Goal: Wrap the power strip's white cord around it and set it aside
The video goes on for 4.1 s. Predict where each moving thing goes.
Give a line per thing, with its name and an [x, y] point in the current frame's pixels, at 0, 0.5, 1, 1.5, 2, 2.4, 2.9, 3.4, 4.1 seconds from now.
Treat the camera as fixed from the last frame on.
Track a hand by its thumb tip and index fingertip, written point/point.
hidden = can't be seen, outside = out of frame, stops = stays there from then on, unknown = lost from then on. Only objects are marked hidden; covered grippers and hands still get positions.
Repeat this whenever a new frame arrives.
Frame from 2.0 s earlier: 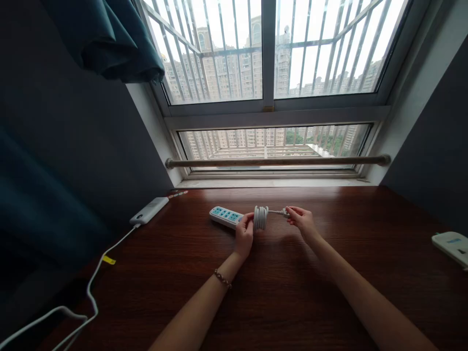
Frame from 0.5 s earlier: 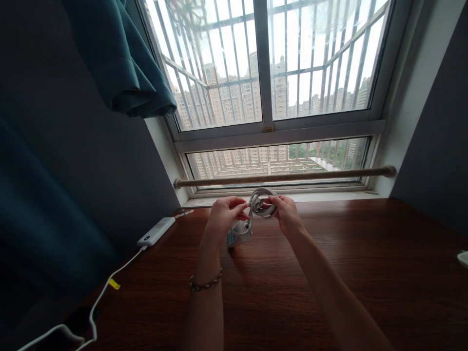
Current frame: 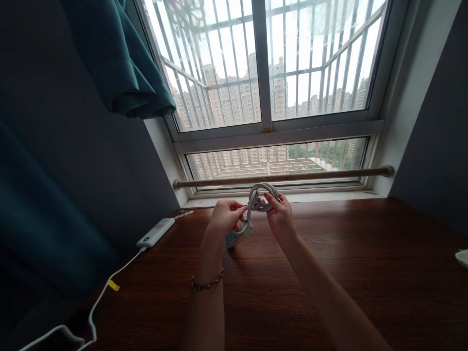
white power strip with cord: [238, 234] [234, 234] [239, 236] [243, 247] [249, 229] [231, 200] [163, 203] [212, 195] [223, 227]
right hand: [269, 195]/[274, 194] [276, 194]/[279, 192] [269, 193]/[276, 186] [272, 191]/[263, 186] [294, 184]/[288, 182] [321, 174]/[306, 169] [373, 179]/[344, 184] unknown

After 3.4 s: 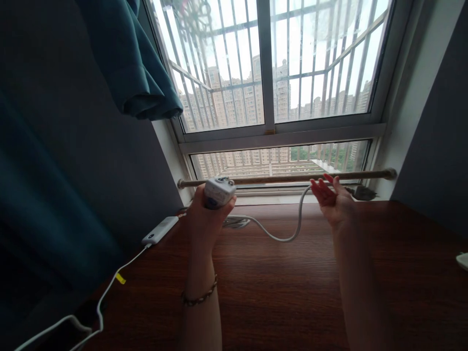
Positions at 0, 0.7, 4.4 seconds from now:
white power strip with cord: [217, 193] [228, 224] [213, 225]
left hand: [234, 197]/[218, 192] [238, 200]/[232, 195] [229, 217]/[227, 206]

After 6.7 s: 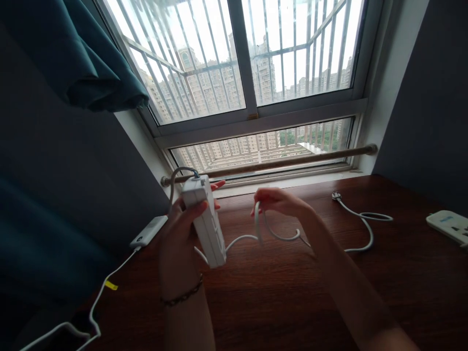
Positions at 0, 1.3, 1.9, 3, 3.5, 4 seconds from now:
white power strip with cord: [206, 222] [239, 223] [185, 264] [196, 193] [227, 204] [193, 234]
left hand: [207, 202]/[215, 188] [246, 247]/[248, 222] [218, 193]/[260, 215] [215, 203]/[227, 184] [236, 218]/[232, 195] [232, 194]/[241, 187]
right hand: [255, 207]/[257, 206] [312, 180]/[310, 172] [270, 195]/[265, 177] [282, 224]/[276, 229] [283, 183]/[281, 184] [285, 177]/[283, 179]

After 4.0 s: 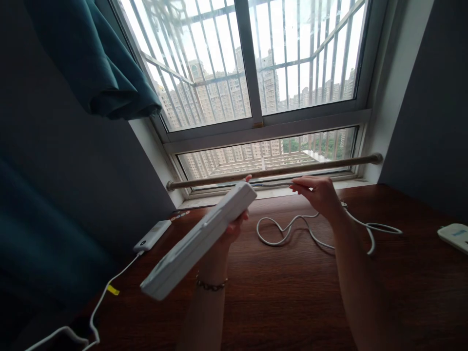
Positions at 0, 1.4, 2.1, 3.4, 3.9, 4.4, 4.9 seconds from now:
white power strip with cord: [200, 240] [215, 190] [216, 194] [244, 184] [232, 202] [232, 209] [231, 214]
left hand: [239, 201]/[248, 194] [238, 199]/[235, 185] [210, 190]/[218, 182] [248, 201]/[244, 200] [243, 209]/[238, 187] [248, 221]/[240, 198] [246, 224]/[239, 204]
right hand: [291, 186]/[289, 187] [259, 196]/[248, 211] [271, 201]/[273, 207] [263, 204]/[266, 184] [252, 219]/[256, 193] [259, 224]/[255, 200] [262, 228]/[254, 205]

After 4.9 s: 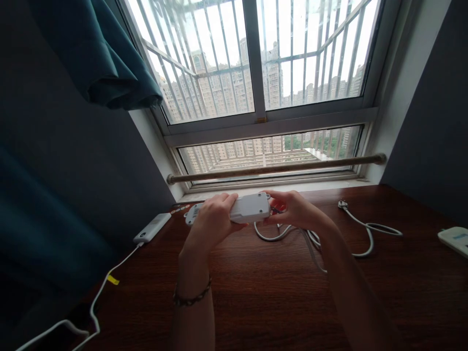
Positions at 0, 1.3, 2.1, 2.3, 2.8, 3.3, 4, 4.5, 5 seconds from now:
right hand: [263, 225]/[255, 201] [267, 228]/[259, 197] [266, 228]/[259, 198] [266, 229]/[259, 199] [267, 230]/[259, 199] [267, 229]/[260, 199] [269, 229]/[260, 199] [269, 228]/[263, 192] [270, 233]/[263, 199]

